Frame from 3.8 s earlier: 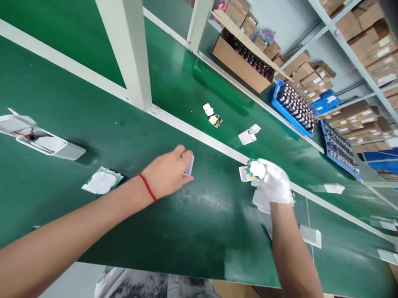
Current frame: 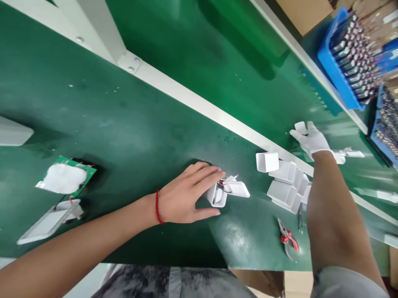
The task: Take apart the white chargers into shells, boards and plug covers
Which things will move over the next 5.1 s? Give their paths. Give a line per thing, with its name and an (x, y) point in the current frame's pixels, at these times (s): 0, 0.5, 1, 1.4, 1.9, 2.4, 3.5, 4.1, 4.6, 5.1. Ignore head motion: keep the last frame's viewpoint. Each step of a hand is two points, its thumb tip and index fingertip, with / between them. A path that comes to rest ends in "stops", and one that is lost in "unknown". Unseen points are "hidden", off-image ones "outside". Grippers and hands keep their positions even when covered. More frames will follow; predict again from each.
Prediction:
white charger shell: (216, 195) (214, 198) (207, 210) (204, 204) (219, 206) (222, 205) (265, 215) (274, 206) (263, 170) (225, 198)
circuit board with wired plug cover: (228, 189) (224, 190) (220, 199) (214, 195) (222, 202) (215, 198) hidden hidden (293, 158) (219, 200)
circuit board with wired plug cover: hidden (263, 137) (240, 150) stops
left hand: (218, 210)/(226, 176) (213, 209)/(213, 197) (212, 208)/(215, 189) (200, 208)/(219, 175) (207, 201)/(207, 159) (208, 214)/(219, 177) (208, 213)/(217, 173) (207, 205)/(216, 174) (208, 203)/(216, 174) (207, 192)/(212, 169)

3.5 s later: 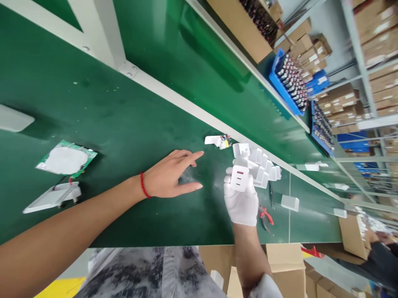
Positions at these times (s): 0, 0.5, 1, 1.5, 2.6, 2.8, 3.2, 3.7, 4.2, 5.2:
white charger shell: (239, 177) (245, 169) (237, 149) (211, 178) (212, 175) (212, 174) (210, 172) (248, 169) (249, 146) (263, 112)
circuit board with wired plug cover: hidden hidden (253, 136) (207, 179) (208, 174) (213, 175) (217, 166) (235, 149) (255, 131) (273, 101)
left hand: (199, 185)/(204, 153) (198, 180)/(203, 156) (199, 177)/(203, 155) (197, 168)/(200, 151) (197, 170)/(200, 154) (197, 170)/(200, 154) (197, 169)/(199, 154) (198, 167)/(199, 153) (196, 168)/(198, 153) (198, 176)/(201, 166)
right hand: (248, 175)/(236, 165) (256, 164)/(247, 156) (237, 152)/(246, 141) (210, 187)/(212, 179) (215, 188)/(215, 181) (218, 184)/(217, 178) (216, 184)/(215, 175) (258, 163)/(258, 154) (260, 144)/(258, 135) (225, 148)/(217, 137)

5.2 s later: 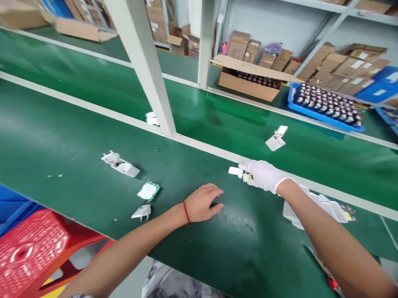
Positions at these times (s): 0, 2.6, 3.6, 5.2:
white charger shell: hidden (230, 216) (240, 212) (261, 211)
circuit board with wired plug cover: (244, 174) (238, 211) (245, 206) hidden
left hand: (221, 206)/(224, 197) (224, 208)/(231, 192) (230, 213)/(230, 193) (214, 187)/(213, 178)
right hand: (248, 179)/(238, 170) (234, 217)/(242, 186) (233, 225)/(232, 208) (240, 214)/(239, 200)

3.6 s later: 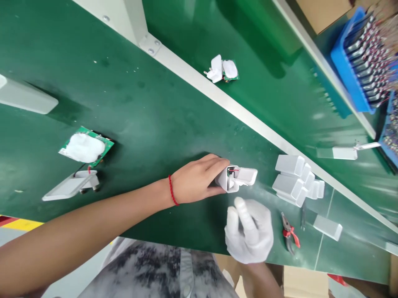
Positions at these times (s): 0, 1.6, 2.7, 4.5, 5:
white charger shell: (228, 179) (244, 180) (268, 163) (341, 152) (341, 152)
circuit board with wired plug cover: (238, 176) hidden (266, 138) (358, 144) (358, 144)
white charger shell: (289, 164) (289, 164) (289, 164) (289, 164) (300, 165)
circuit board with wired plug cover: (225, 70) (225, 70) (225, 70) hidden outside
left hand: (226, 189)/(233, 167) (216, 161)/(214, 143) (215, 160)/(215, 147) (145, 187)/(148, 171) (309, 182)/(312, 170)
right hand: (228, 204)/(237, 193) (234, 188)/(243, 177) (283, 162)/(273, 145) unknown

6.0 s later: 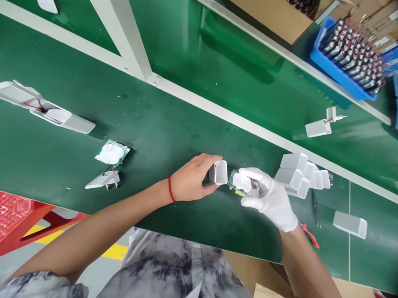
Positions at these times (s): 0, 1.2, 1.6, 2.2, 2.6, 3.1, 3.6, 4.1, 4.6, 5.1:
white charger shell: (219, 172) (212, 168) (211, 167) (211, 167) (213, 167) (214, 169) (213, 174) (212, 175) (214, 176) (211, 173)
circuit board with wired plug cover: (241, 183) (224, 171) (221, 169) (220, 169) (219, 169) (225, 167) (224, 171) (223, 171) (225, 168) (222, 164)
right hand: (238, 199)/(239, 173) (235, 183)/(232, 164) (231, 179)/(229, 167) (229, 177)/(230, 169) (224, 185)/(225, 157) (227, 182)/(230, 169) (224, 173)/(222, 179) (225, 176)/(218, 179) (226, 178)/(228, 169) (218, 184)/(220, 168)

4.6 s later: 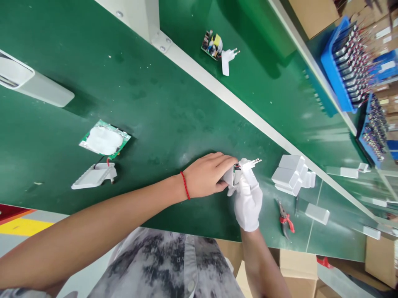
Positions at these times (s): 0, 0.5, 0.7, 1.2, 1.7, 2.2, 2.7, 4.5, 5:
white charger shell: (231, 176) (231, 174) (233, 173) (257, 177) (253, 175) (285, 137) (303, 116) (378, 153) (378, 153)
circuit board with wired plug cover: (244, 170) (245, 165) (246, 164) (254, 153) (252, 153) (313, 123) (321, 106) outside outside
white charger shell: (291, 163) (291, 163) (291, 163) (291, 163) (291, 163) (291, 163) (291, 163) (236, 170) (229, 167)
circuit board with wired plug cover: (216, 47) (216, 47) (216, 47) (216, 47) (216, 47) (216, 47) (216, 47) (254, 171) (265, 161)
left hand: (226, 179)/(238, 167) (226, 180)/(235, 166) (227, 180)/(236, 166) (245, 200)/(263, 163) (244, 198)/(256, 162) (230, 179)/(239, 157) (243, 187)/(250, 173) (260, 187)/(262, 161) (285, 194)/(253, 171)
right hand: (239, 178)/(238, 168) (229, 182)/(238, 168) (229, 182)/(239, 168) (272, 171)/(259, 163) (267, 170)/(255, 159) (298, 136)/(297, 130) (309, 114)/(309, 115) (274, 191)/(256, 154) (188, 145)/(183, 129)

